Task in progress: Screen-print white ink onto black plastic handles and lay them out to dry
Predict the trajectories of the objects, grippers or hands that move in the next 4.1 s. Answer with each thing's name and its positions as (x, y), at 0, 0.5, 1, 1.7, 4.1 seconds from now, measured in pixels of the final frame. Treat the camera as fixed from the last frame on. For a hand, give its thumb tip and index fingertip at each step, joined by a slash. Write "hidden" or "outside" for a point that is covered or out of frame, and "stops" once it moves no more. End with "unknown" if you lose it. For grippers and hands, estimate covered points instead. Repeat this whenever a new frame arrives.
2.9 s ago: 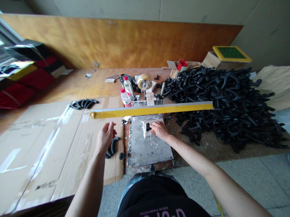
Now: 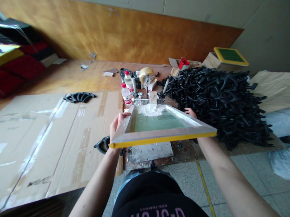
aluminium printing screen with yellow edge: (156, 124) (153, 135) (153, 135) (155, 136) hidden
small wooden squeegee: (153, 99) (154, 110) (152, 124) (151, 104) (151, 104)
left hand: (123, 115)/(130, 117) (135, 136)/(131, 130) (135, 136)/(132, 131) (129, 130)/(130, 127) unknown

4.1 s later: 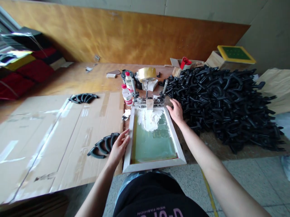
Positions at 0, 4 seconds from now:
right hand: (168, 107)/(168, 101) (175, 117)/(170, 116)

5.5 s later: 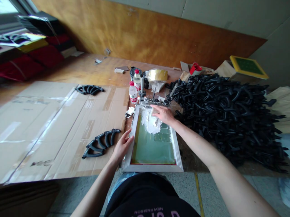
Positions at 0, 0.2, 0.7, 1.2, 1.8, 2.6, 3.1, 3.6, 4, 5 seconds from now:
aluminium printing screen with yellow edge: (153, 137) (157, 137) (150, 105) stops
small wooden squeegee: (155, 114) (159, 98) stops
black plastic handle: hidden hidden (155, 125) (98, 164) (84, 164) hidden hidden hidden hidden hidden
nested bunch of black plastic handles: (101, 143) (101, 143) (101, 143) (101, 143) (90, 146) (80, 146) (73, 144) (65, 132) (55, 97) (91, 100)
left hand: (134, 136)/(132, 130) (127, 125)/(132, 124) (136, 123)/(139, 121) (97, 161)/(108, 166) (92, 163)/(95, 160) (90, 155)/(90, 153) (94, 151)/(89, 146) (92, 141)/(87, 137) (87, 108)/(83, 107) unknown
right hand: (153, 116)/(151, 108) (166, 102)/(166, 94) (159, 128)/(158, 126) (114, 152)/(113, 150) (100, 145)/(105, 141) (100, 146)/(103, 143) (99, 147)/(99, 142) (93, 144)/(93, 138) (100, 142)/(99, 137) (209, 139)/(208, 137)

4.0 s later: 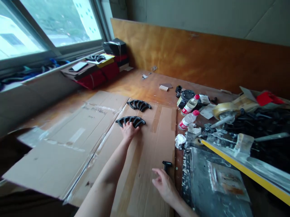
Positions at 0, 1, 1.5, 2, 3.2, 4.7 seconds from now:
aluminium printing screen with yellow edge: (247, 166) (247, 166) (247, 166) (247, 166) outside outside
nested bunch of black plastic handles: (130, 122) (188, 149) stops
black plastic handle: hidden hidden outside outside hidden (234, 184)
right hand: (155, 181)/(151, 171) outside outside outside unknown

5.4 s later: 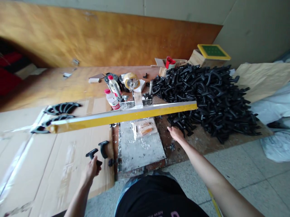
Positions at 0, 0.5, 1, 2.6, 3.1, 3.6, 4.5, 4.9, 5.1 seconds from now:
aluminium printing screen with yellow edge: (129, 115) (129, 115) (140, 139) (141, 133) (129, 111) (129, 111) (143, 140) stops
small wooden squeegee: (138, 99) (138, 99) (138, 99) (138, 99) (138, 99) (138, 99) (138, 99) (139, 117) (138, 130)
black plastic handle: hidden (143, 129) hidden hidden (126, 146) (90, 164) (85, 166) stops
left hand: (103, 151)/(104, 160) (97, 124)/(103, 129) (104, 136)/(114, 132) (99, 130)/(111, 128) (129, 142)/(135, 144) (93, 163)/(91, 173) (106, 140)/(115, 135) (122, 146)/(120, 140) (122, 146)/(120, 140)
right hand: (168, 128)/(169, 132) (147, 130)/(144, 129) unknown

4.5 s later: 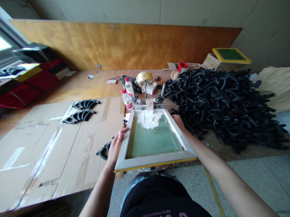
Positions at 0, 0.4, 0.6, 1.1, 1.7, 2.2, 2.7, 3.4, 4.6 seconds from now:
aluminium printing screen with yellow edge: (153, 137) (152, 138) (152, 138) (152, 138) (153, 107) (148, 110) (148, 110) (151, 134) (151, 137)
small wooden squeegee: (150, 105) (150, 115) (149, 127) (147, 118) (149, 100) (149, 100) (149, 100) (149, 100) (146, 121)
black plastic handle: hidden hidden hidden hidden (153, 127) (109, 157) (105, 159) (98, 159) (98, 159)
left hand: (122, 132)/(128, 130) (133, 141)/(131, 135) (133, 141)/(131, 136) (133, 140)/(130, 135) (117, 111)/(125, 110) (113, 156)/(119, 156) (107, 147)/(106, 154) (121, 128)/(128, 127) (133, 140)/(130, 135)
right hand: (169, 120)/(166, 118) (151, 118)/(149, 118) (154, 128)/(152, 130) (149, 123)/(147, 119) (159, 125)/(159, 121) (169, 130)/(166, 130) (169, 125)/(170, 124) unknown

